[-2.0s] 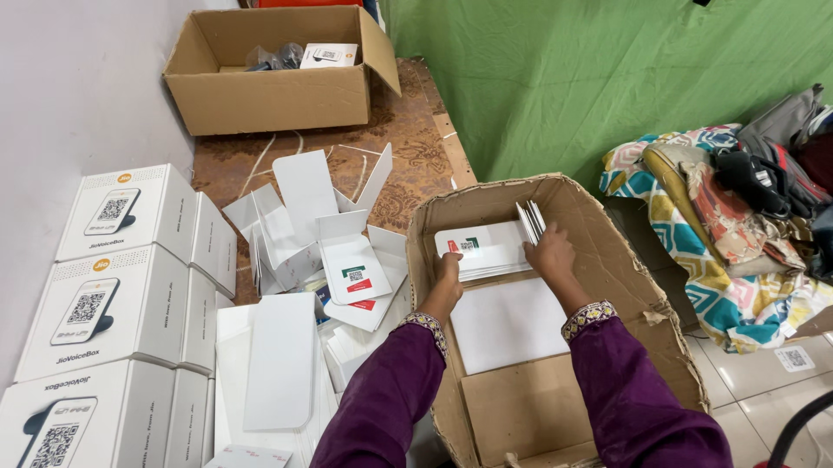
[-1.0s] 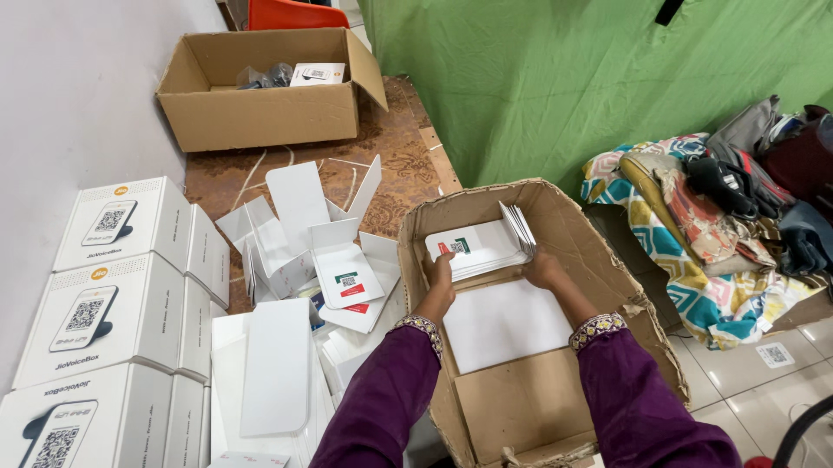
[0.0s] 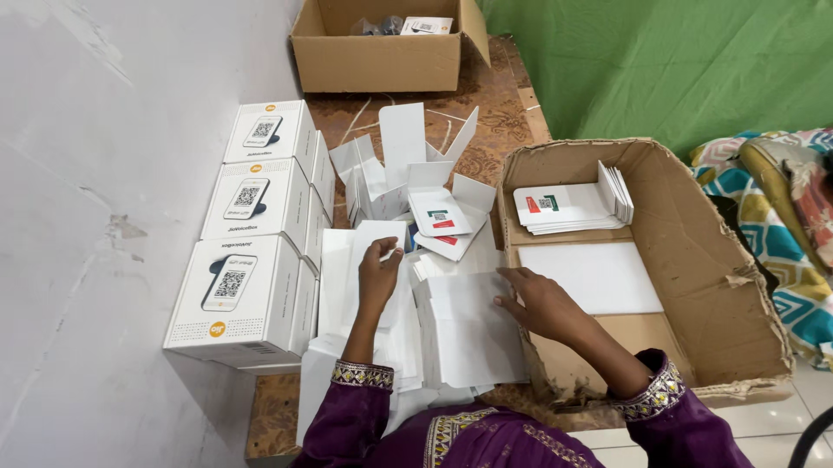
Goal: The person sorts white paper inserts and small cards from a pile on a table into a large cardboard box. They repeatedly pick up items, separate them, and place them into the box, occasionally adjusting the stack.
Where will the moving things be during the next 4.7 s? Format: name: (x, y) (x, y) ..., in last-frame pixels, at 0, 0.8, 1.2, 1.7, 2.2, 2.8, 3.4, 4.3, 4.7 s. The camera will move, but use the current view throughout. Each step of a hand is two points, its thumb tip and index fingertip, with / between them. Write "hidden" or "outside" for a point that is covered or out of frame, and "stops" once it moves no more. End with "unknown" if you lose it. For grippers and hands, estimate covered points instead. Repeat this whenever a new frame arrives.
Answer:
white QR code stand: (376, 260) (384, 254) (385, 265) (435, 264) (455, 271) (467, 270) (464, 272) (467, 267) (486, 262)
white QR code stand: hidden hidden hidden (382, 263) (382, 263) (384, 263) (366, 247) (410, 251) (429, 251)
left hand: (400, 252)/(394, 243) (409, 284)/(364, 248) (376, 250)/(375, 241) (403, 273)/(440, 267) (389, 262)/(390, 251) (405, 291)/(360, 260) (389, 276)/(360, 259) (380, 273)/(381, 255) (403, 276)/(400, 257)
right hand: (499, 302)/(503, 271) (455, 316)/(464, 295) (454, 314)/(462, 295) (466, 287)/(467, 276) (474, 293)/(476, 279) (485, 292)/(489, 280) (483, 295)/(487, 282) (482, 290)/(484, 278) (495, 286)/(496, 274)

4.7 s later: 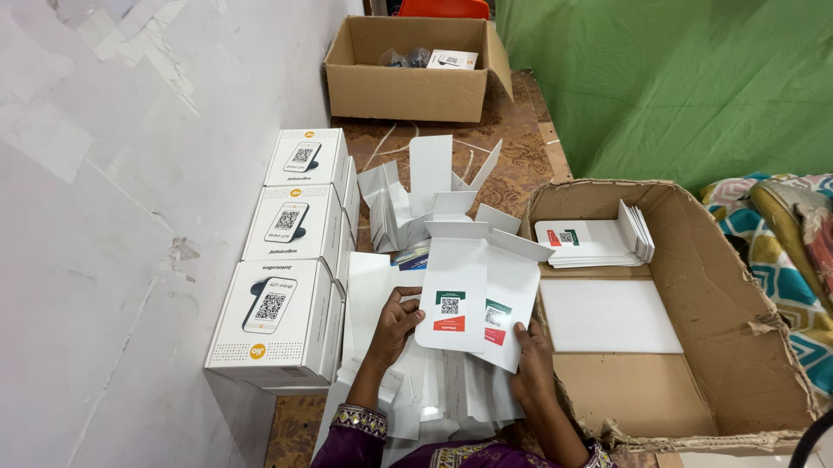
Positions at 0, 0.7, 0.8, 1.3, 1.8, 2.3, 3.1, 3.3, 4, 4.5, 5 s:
white QR code stand: (454, 289) (500, 315) (503, 318) (520, 314) (521, 310) (518, 312) hidden hidden hidden hidden hidden
white QR code stand: (453, 208) (453, 208) (453, 208) (453, 208) (479, 220) (478, 221) (574, 307) (557, 299) (531, 276) (574, 259) (583, 272)
left hand: (424, 312)/(421, 291) (466, 332)/(465, 308) (464, 330)/(465, 312) (478, 269)/(475, 246) (462, 264)/(460, 253) (422, 265)/(426, 250) (487, 368)/(492, 356) (491, 374)/(497, 359) (464, 268)/(462, 266) (487, 271)/(477, 244) (474, 274)/(466, 264)
right hand: (517, 326)/(516, 313) (498, 331)/(513, 316) (502, 335)/(521, 315) (520, 331)/(533, 316) (522, 329)/(533, 316) (520, 329)/(528, 317) (542, 317)/(529, 313) (524, 327)/(532, 316) (520, 334)/(531, 318) stops

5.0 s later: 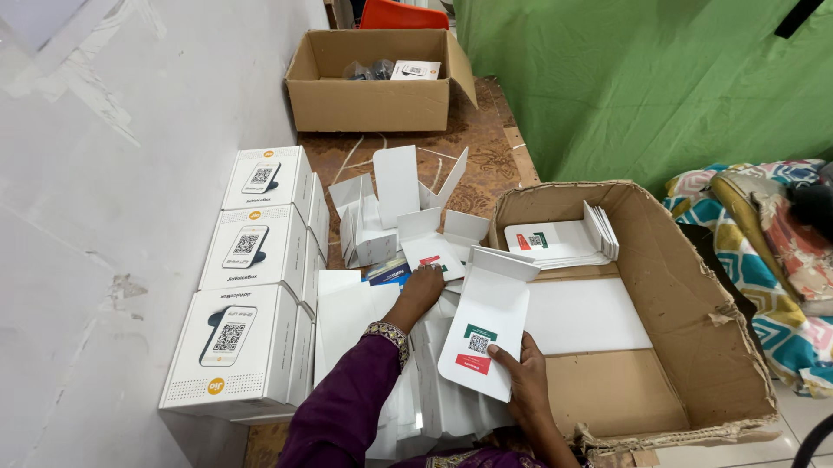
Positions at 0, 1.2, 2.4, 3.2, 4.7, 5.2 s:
white QR code stand: (487, 325) (509, 329) hidden hidden hidden hidden
white QR code stand: (428, 250) (437, 350) (472, 324) (475, 325) hidden hidden
white QR code stand: hidden (422, 252) (422, 252) (420, 248) (477, 334) (463, 340)
left hand: (444, 283)/(436, 273) (419, 376)/(424, 368) (430, 279)/(428, 273) (417, 282)/(419, 266) (472, 396)/(440, 320) (456, 340)/(430, 297)
right hand: (491, 348)/(504, 328) (506, 336)/(504, 326) (489, 343)/(501, 325) (490, 343)/(503, 326) (505, 339)/(503, 328) (506, 339)/(503, 323)

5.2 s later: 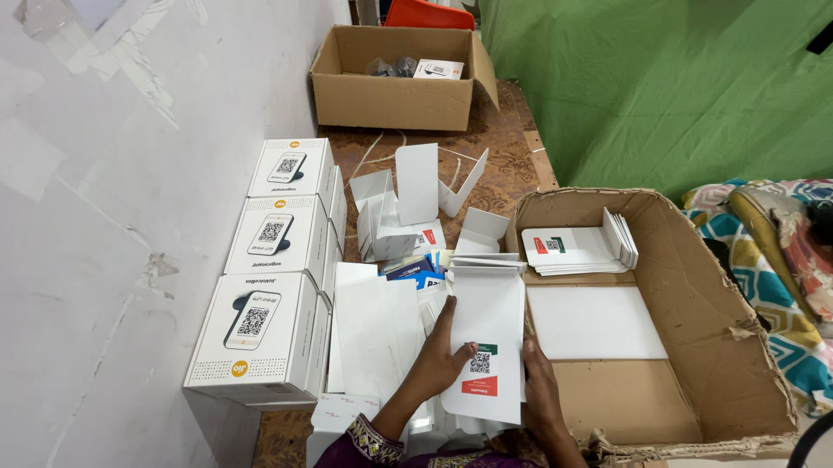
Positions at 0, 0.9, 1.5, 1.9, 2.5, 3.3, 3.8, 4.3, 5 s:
white QR code stand: (485, 344) (490, 338) (492, 340) (493, 344) (485, 311) (498, 315) (484, 394) (509, 350) hidden
white QR code stand: (389, 239) (397, 241) (390, 240) (376, 297) (451, 360) (463, 355) (478, 329) (449, 380) (486, 362)
left hand: (477, 345)/(451, 299) (391, 258)/(387, 233) (373, 234)/(373, 233) (334, 250)/(343, 258) (407, 271)/(416, 284) (391, 283)/(404, 293) (441, 334)/(407, 304) (418, 331)/(417, 299) (474, 325)/(448, 292)
right hand: (526, 346)/(522, 330) (499, 363)/(509, 337) (501, 365)/(514, 335) (504, 368)/(518, 334) (522, 366)/(507, 353) (532, 370)/(516, 361) (525, 369)/(516, 361) (517, 363)/(522, 341) (499, 378)/(511, 343)

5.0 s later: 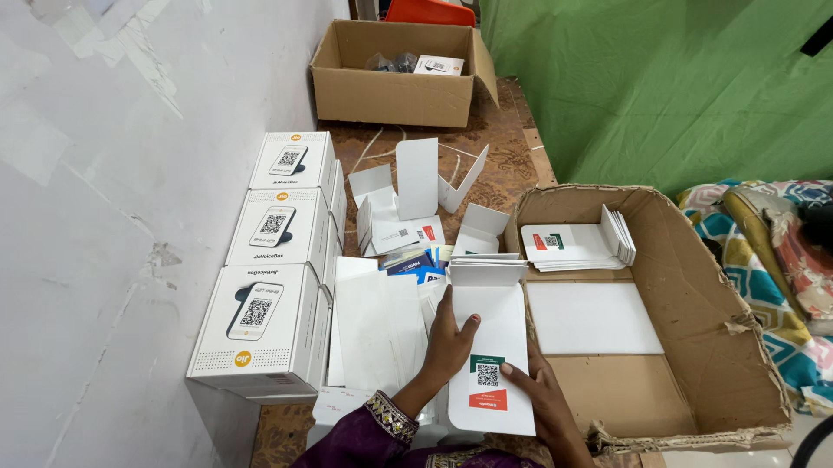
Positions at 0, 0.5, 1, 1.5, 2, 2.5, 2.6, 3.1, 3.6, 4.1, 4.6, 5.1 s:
white QR code stand: (489, 351) (520, 322) (521, 329) (519, 325) (514, 326) (514, 325) (515, 326) (511, 328) (516, 352) hidden hidden hidden
white QR code stand: (479, 234) (479, 234) (476, 245) (454, 245) (448, 245) (443, 247) (438, 248) (425, 260) (463, 327) (510, 326) (535, 331) (609, 305)
left hand: (477, 316)/(450, 285) (463, 260)/(454, 243) (469, 271)/(455, 276) (438, 264)/(436, 268) (441, 272)/(430, 280) (426, 270)/(423, 279) (421, 272)/(416, 278) (387, 285)/(390, 283) (409, 333)/(415, 331) (493, 358)/(471, 328) (496, 355)/(495, 325) (548, 282)/(542, 271)
right hand: (502, 367)/(513, 334) (533, 339)/(537, 318) (535, 343)/(532, 323) (532, 341)/(534, 320) (527, 344)/(530, 322) (527, 343)/(529, 322) (527, 342)/(527, 323) (522, 344)/(525, 325) (526, 339)/(522, 327) (516, 339)/(519, 326) (552, 367)/(564, 343) (644, 311)/(648, 316)

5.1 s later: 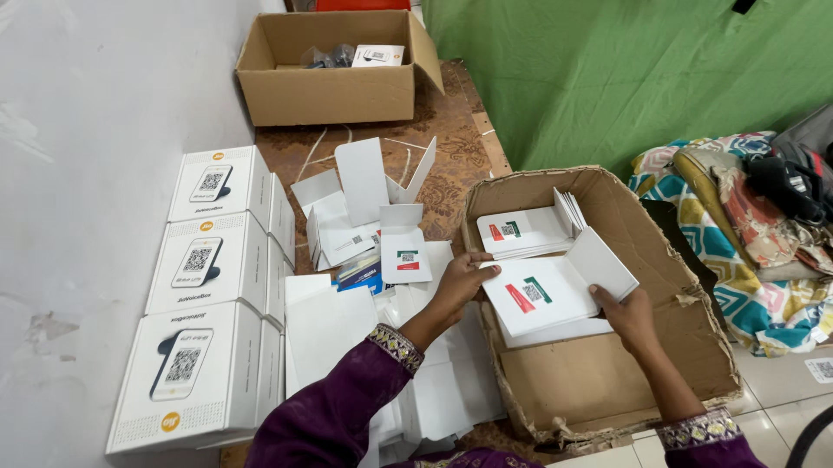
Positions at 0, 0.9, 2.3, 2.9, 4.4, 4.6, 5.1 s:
white QR code stand: (554, 291) (525, 231) (517, 228) stops
white QR code stand: (404, 248) (404, 248) (404, 248) (397, 246) (437, 314) stops
left hand: (496, 273)/(490, 261) (487, 227)/(475, 217) (451, 228)/(456, 220) (400, 268)/(384, 263) (400, 333)/(402, 326) (383, 317)/(386, 312) (334, 245)/(317, 230)
right hand: (592, 288)/(597, 292) (561, 238)/(573, 226) (486, 255)/(485, 240) (449, 363)/(441, 341) (464, 330)/(467, 306) stops

